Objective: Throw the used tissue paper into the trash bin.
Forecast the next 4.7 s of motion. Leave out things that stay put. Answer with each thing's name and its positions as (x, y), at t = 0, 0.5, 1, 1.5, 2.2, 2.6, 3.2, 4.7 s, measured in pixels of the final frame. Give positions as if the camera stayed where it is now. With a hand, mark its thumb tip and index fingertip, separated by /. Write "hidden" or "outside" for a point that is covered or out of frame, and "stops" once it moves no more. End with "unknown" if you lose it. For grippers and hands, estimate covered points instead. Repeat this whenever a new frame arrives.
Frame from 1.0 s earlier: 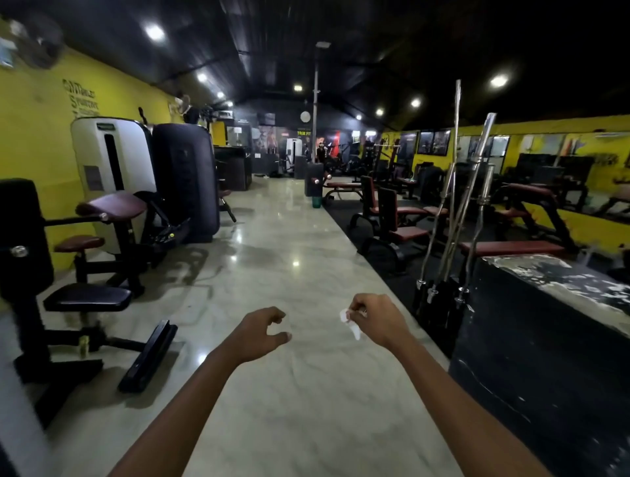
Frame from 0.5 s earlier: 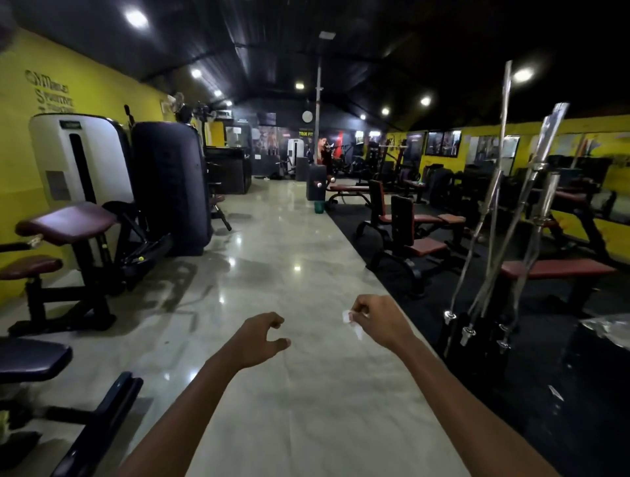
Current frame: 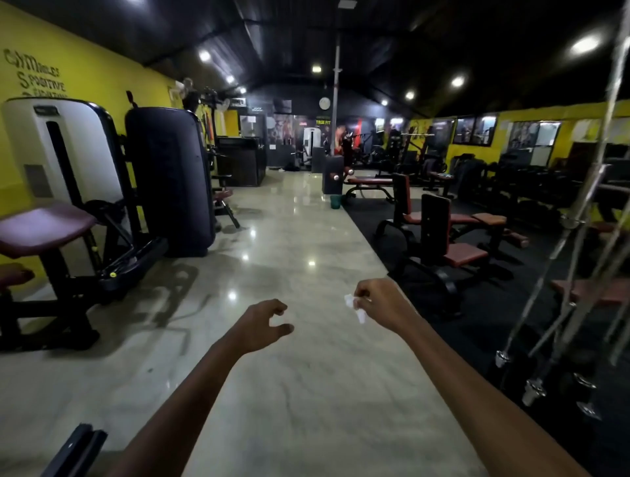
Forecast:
crumpled white tissue paper: (353, 306) (325, 230) (318, 203) (317, 184) (318, 173) (320, 168) (320, 163) (327, 160)
left hand: (293, 325)/(286, 306) (293, 238)/(290, 231) (297, 206)/(295, 202) (302, 189)/(300, 187) (306, 175)/(304, 174) (310, 170)/(308, 169) (309, 164)/(308, 163) (319, 161)/(318, 160)
right hand: (357, 297)/(360, 301) (327, 228)/(329, 230) (319, 201)/(321, 202) (317, 182)/(319, 184) (318, 171)/(319, 172) (320, 166)/(321, 167) (320, 161)/(321, 162) (327, 158)/(327, 159)

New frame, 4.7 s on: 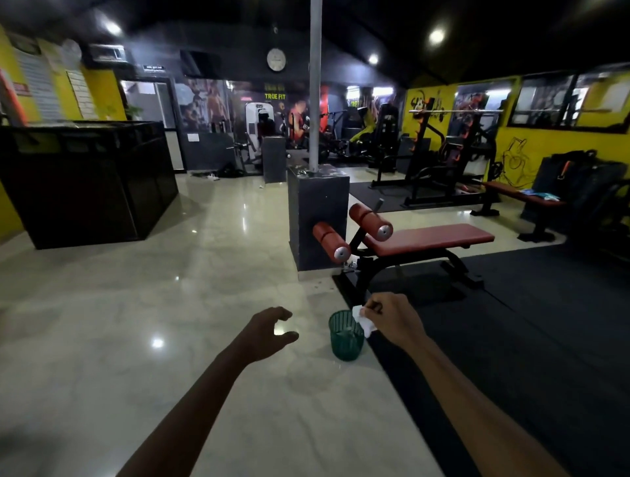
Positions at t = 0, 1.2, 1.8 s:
crumpled white tissue paper: (362, 320) (354, 249) (349, 303)
left hand: (296, 334)/(289, 314) (335, 252)/(333, 247) (336, 297)/(334, 296)
right hand: (363, 309)/(368, 314) (356, 245)/(358, 249) (351, 299)/(351, 301)

